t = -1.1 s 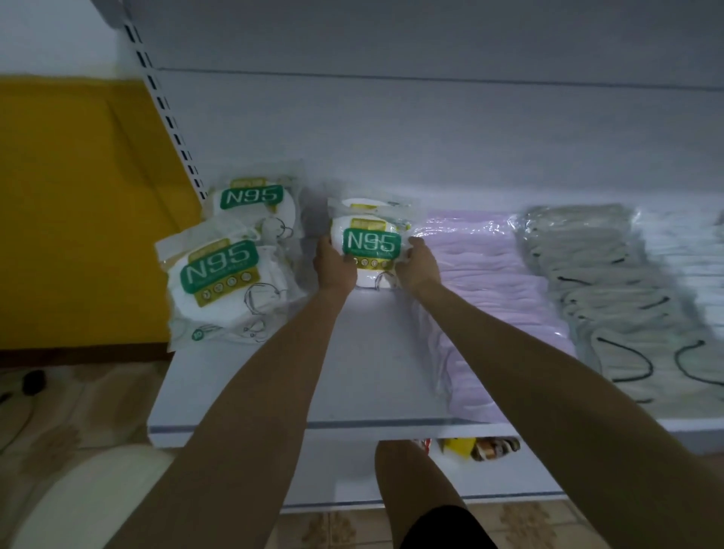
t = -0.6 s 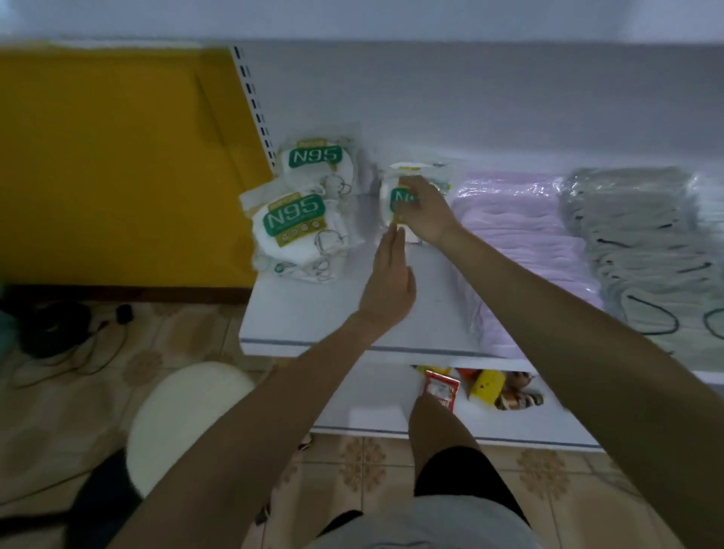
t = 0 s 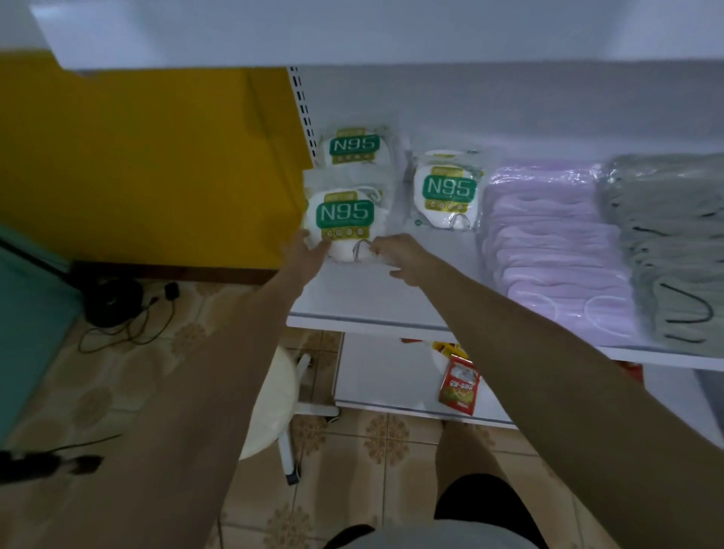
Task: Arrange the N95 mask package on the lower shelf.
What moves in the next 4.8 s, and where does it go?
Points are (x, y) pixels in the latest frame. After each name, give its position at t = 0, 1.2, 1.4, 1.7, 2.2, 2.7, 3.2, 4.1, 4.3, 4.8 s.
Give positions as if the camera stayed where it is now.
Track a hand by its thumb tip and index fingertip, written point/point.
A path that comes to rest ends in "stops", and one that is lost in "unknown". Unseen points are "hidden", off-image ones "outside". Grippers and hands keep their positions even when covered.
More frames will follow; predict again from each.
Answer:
thick stack of N95 mask packages: (346, 216) (445, 247) (444, 251) (446, 260) (445, 268) (445, 273) (435, 266) stops
stack of N95 mask packages: (356, 148) (356, 148) (356, 148) (356, 148) (356, 148) (356, 148) (356, 148) (348, 170) (358, 174) (353, 194)
left hand: (332, 235)/(313, 235) (437, 238)/(412, 227) (430, 241)/(407, 237) (445, 255)/(414, 242) (433, 269)/(417, 254) (433, 275)/(415, 248) (387, 229)/(367, 214) (338, 191)/(329, 175) (354, 199)/(342, 176) (342, 182)/(340, 180)
right hand: (367, 248)/(374, 245) (462, 259)/(460, 238) (458, 253)/(462, 249) (460, 259)/(499, 232) (466, 270)/(483, 259) (463, 280)/(491, 253) (450, 242)/(481, 201) (360, 177)/(375, 173) (371, 187)/(388, 174) (375, 182)/(399, 197)

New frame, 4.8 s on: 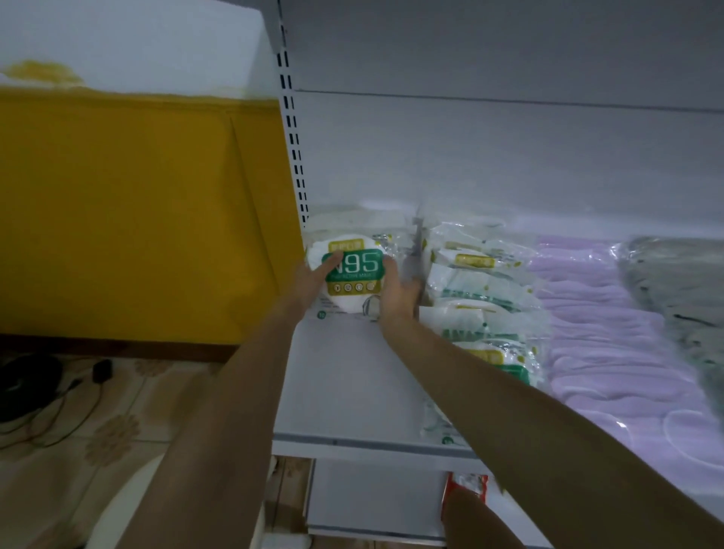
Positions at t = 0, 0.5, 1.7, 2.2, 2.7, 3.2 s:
thick stack of N95 mask packages: (484, 360) (484, 360) (484, 360) (484, 360) (509, 399) (493, 371)
stack of N95 mask packages: (355, 268) (368, 272) (376, 301) stops
left hand: (342, 253)/(338, 250) (360, 267)/(351, 248) (364, 298)/(352, 275) (375, 296)/(331, 276) (520, 437)/(466, 360) (472, 412)/(458, 343)
right hand: (384, 255)/(407, 272) (405, 258)/(416, 252) (374, 279)/(380, 241) (425, 306)/(428, 259) (518, 446)/(533, 378) (507, 429)/(500, 369)

